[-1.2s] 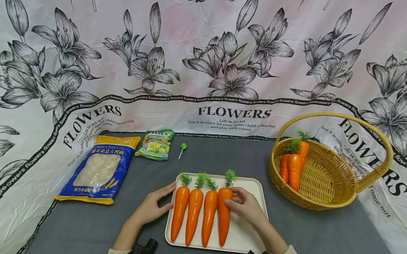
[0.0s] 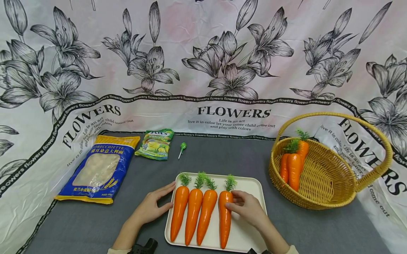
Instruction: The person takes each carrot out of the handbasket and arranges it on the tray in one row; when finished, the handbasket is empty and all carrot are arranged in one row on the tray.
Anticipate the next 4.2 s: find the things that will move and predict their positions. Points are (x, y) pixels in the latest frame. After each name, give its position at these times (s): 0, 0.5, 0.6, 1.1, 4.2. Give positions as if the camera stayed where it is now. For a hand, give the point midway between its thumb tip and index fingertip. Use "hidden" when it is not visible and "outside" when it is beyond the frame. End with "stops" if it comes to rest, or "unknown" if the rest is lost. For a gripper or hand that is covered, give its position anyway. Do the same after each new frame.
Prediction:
right hand: (231, 197) (238, 195) (241, 194) (266, 180) (316, 143)

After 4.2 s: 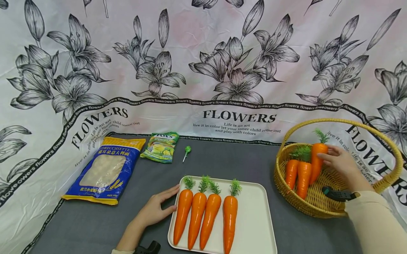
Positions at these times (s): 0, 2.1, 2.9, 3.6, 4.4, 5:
orange carrot with green top: (317, 161) (300, 181) (254, 209) (242, 220) stops
right hand: (322, 148) (309, 164) (262, 190) (248, 200) (244, 204) (248, 205)

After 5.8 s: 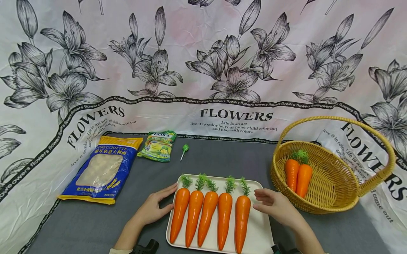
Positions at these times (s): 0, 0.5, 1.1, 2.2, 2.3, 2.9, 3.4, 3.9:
right hand: (256, 197) (271, 186) (301, 166) (312, 159) (312, 161) (309, 167) stops

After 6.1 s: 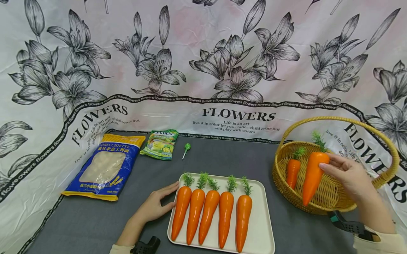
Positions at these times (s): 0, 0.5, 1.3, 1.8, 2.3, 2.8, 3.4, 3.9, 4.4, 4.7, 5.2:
orange carrot with green top: (314, 176) (291, 190) (261, 213) (257, 218) (253, 217) stops
right hand: (322, 160) (299, 173) (267, 192) (261, 197) (258, 199) (255, 199) (258, 198) (265, 194) (276, 188) (284, 185) (308, 170)

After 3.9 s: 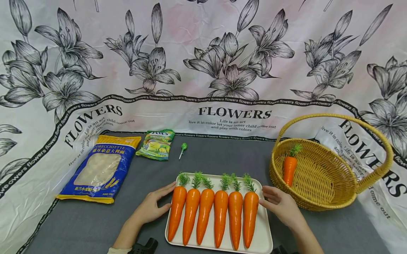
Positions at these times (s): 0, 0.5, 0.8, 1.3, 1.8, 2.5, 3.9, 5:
orange carrot with green top: (289, 170) (289, 170) (289, 170) (289, 170) (289, 170) (289, 170) (292, 171) (309, 167)
right hand: (262, 192) (273, 186) (281, 183) (304, 167) (312, 149) (302, 151) (294, 158) (316, 153)

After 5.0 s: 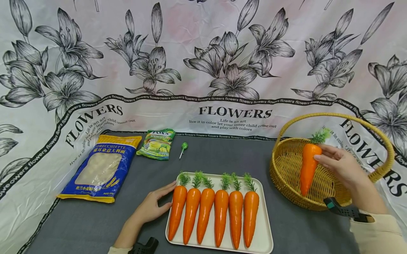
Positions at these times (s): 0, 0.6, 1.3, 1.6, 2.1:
orange carrot with green top: (309, 167) (291, 185) (269, 209) (264, 212) hidden
right hand: (317, 152) (300, 168) (275, 190) (270, 191) unknown

